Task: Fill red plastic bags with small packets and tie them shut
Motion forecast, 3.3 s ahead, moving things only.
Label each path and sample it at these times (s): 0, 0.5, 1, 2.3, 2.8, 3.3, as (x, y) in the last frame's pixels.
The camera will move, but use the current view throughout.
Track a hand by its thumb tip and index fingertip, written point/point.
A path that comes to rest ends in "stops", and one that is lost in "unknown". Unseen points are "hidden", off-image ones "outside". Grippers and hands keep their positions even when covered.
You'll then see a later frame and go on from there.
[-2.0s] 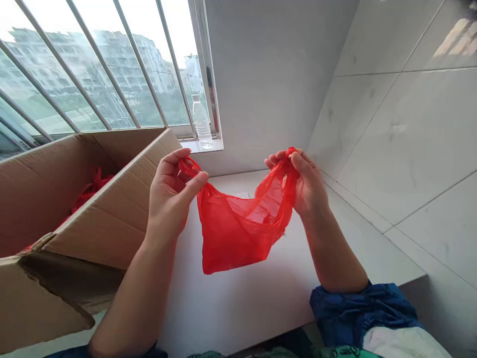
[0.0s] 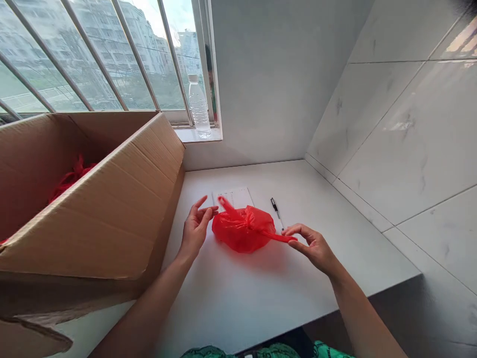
red plastic bag: (243, 229) (243, 231) (242, 233) hidden hidden outside
left hand: (209, 208)/(206, 198) (244, 222)/(243, 207) (240, 226)/(239, 214) unknown
right hand: (291, 241)/(289, 240) (238, 232)/(241, 202) (237, 237)/(241, 211) (287, 263)/(287, 265) unknown

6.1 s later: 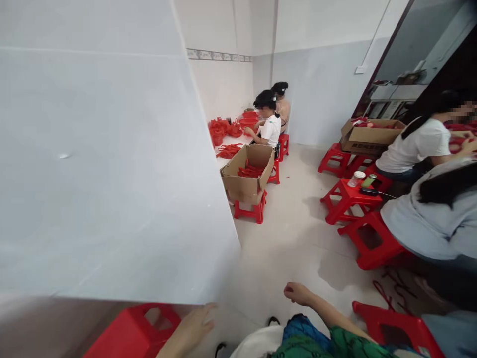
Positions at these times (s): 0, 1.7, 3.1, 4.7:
bunch of tied red plastic bags: (251, 172) (240, 150) (237, 140) hidden
left hand: (212, 322)/(216, 306) (251, 167)/(245, 175) (243, 160)/(240, 164) unknown
right hand: (286, 296)/(285, 298) (251, 164)/(254, 163) (249, 157)/(246, 157) unknown

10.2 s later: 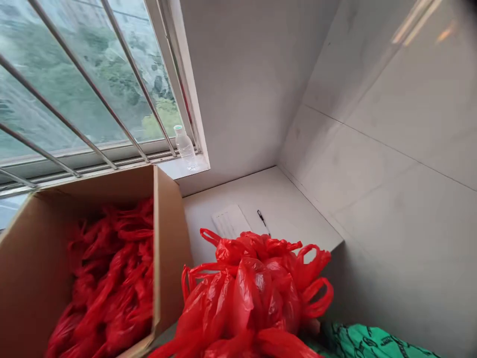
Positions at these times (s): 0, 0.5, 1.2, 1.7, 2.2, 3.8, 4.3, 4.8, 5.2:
red plastic bag: hidden hidden hidden hidden (252, 195) (251, 237) (246, 255) (244, 256) (243, 246)

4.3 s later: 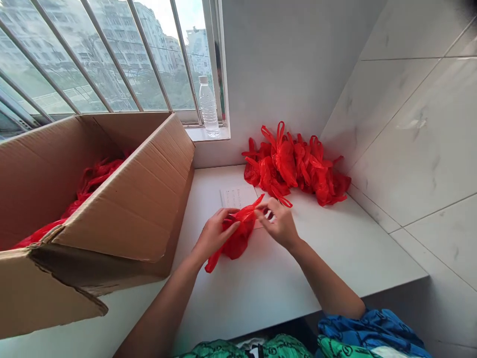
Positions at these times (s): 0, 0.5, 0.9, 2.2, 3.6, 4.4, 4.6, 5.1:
red plastic bag: (237, 233) (236, 234) (237, 220) (249, 224) stops
dark red snack packet: hidden hidden hidden hidden (260, 202) (246, 228) (242, 220) (242, 220)
left hand: (236, 221)/(238, 213) (229, 220)/(230, 222) (227, 216)/(231, 208) (225, 214)/(231, 228) (244, 229)/(247, 225) (239, 222)/(238, 223) (236, 218)/(231, 224) (231, 217)/(229, 228)
right hand: (256, 212)/(257, 211) (249, 218)/(253, 222) (253, 222)/(256, 213) (250, 220)/(253, 224) (262, 206)/(265, 208) (246, 216)/(245, 219) (251, 210)/(245, 216) (252, 211)/(252, 218)

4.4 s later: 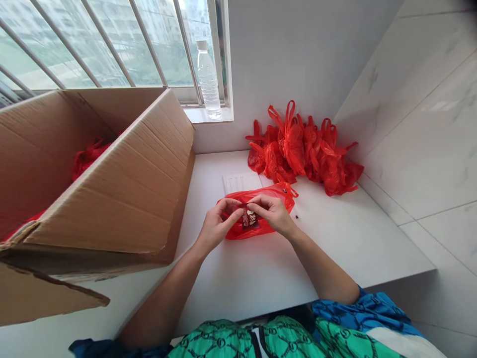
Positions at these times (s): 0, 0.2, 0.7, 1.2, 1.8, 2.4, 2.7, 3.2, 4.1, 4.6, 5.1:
red plastic bag: (257, 212) (257, 212) (257, 212) (257, 212) (257, 212) (257, 212) (257, 212) (257, 212) (247, 215) stops
dark red snack packet: (249, 218) (245, 209) (244, 209) (244, 212) (246, 212) (246, 211) (246, 211) (245, 211) (262, 201) hidden hidden
left hand: (241, 211)/(240, 211) (239, 207)/(234, 213) (234, 206)/(231, 216) (233, 204)/(231, 213) (235, 207)/(234, 213) (233, 205)/(233, 213) (233, 205)/(233, 213) (235, 205)/(234, 211) (238, 219)/(233, 205) (240, 221)/(239, 202) (241, 215)/(240, 212)
right hand: (249, 206)/(248, 208) (255, 200)/(247, 204) (256, 201)/(256, 207) (254, 201)/(253, 209) (251, 205)/(247, 209) (255, 199)/(247, 210) (254, 200)/(249, 212) (253, 200)/(245, 209) (266, 204)/(260, 198) (261, 215)/(252, 208) (251, 212)/(246, 209)

